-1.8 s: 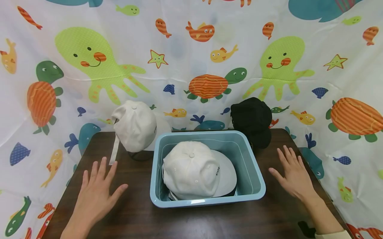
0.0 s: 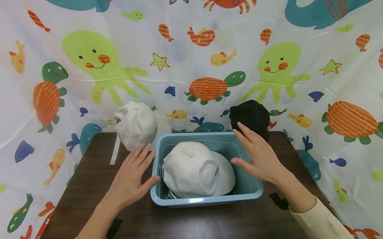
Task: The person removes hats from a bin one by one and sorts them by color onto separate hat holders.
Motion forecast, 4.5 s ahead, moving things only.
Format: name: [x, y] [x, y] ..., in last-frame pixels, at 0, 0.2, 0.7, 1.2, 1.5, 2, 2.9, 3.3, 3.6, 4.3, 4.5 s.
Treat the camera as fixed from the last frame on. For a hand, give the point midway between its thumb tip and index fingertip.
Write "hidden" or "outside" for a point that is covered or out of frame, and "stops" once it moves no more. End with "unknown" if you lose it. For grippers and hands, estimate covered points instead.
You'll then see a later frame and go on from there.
white baseball cap: [196, 170] [196, 170] [196, 170] [196, 170] [196, 170] [194, 170] [198, 169] [200, 168] [201, 165] [203, 154] [203, 149]
right hand: [231, 145] [223, 146] [207, 153] [198, 159] [196, 161] [197, 162] [207, 157] [209, 154] [211, 147] [215, 132] [216, 128]

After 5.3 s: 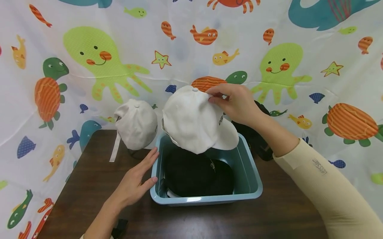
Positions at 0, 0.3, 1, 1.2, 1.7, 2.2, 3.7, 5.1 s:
white baseball cap: [196, 121] [189, 110] [171, 101] [166, 101] [152, 100] [144, 102] [137, 123] [138, 124]
right hand: [206, 99] [197, 86] [177, 76] [172, 76] [160, 77] [150, 81] [140, 104] [156, 98]

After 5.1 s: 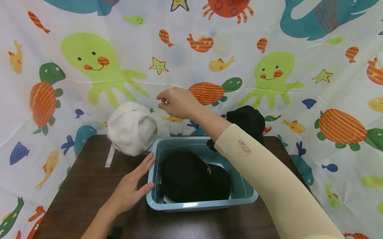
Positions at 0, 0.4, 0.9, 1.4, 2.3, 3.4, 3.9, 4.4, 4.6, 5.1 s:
right hand: [154, 103] [166, 107] [180, 124] [190, 137] [196, 158] [195, 170] [193, 169] [192, 168] [191, 169] [195, 167]

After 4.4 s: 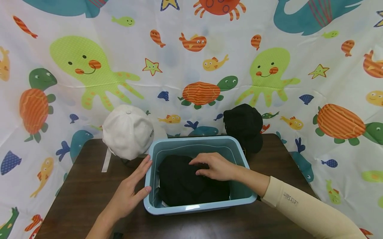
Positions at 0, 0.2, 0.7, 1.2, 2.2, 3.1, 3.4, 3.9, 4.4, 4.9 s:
black baseball cap: [190, 181] [190, 181] [190, 181] [190, 179] [194, 172] [201, 157] [204, 150] [217, 136] [233, 123] [243, 115]
right hand: [189, 170] [189, 171] [192, 168] [196, 166] [202, 156] [211, 142] [217, 136] [233, 123] [252, 108] [265, 100]

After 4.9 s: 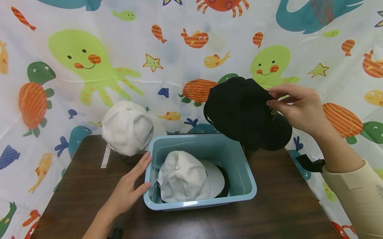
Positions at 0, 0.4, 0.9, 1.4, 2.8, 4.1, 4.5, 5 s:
black baseball cap: [244, 114] [251, 111] [256, 111] [256, 115] [246, 123] stops
right hand: [266, 98] [270, 95] [273, 96] [271, 101] [260, 113] [260, 117] [263, 115] [264, 114]

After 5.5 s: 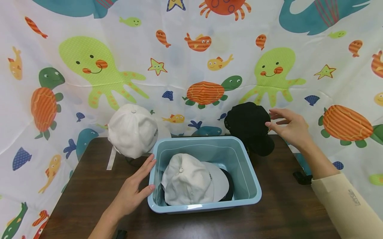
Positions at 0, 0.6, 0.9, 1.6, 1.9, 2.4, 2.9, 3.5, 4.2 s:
right hand: [266, 118] [256, 126] [250, 132] [234, 145] [227, 151] [217, 157] [206, 164] [199, 171] [191, 180]

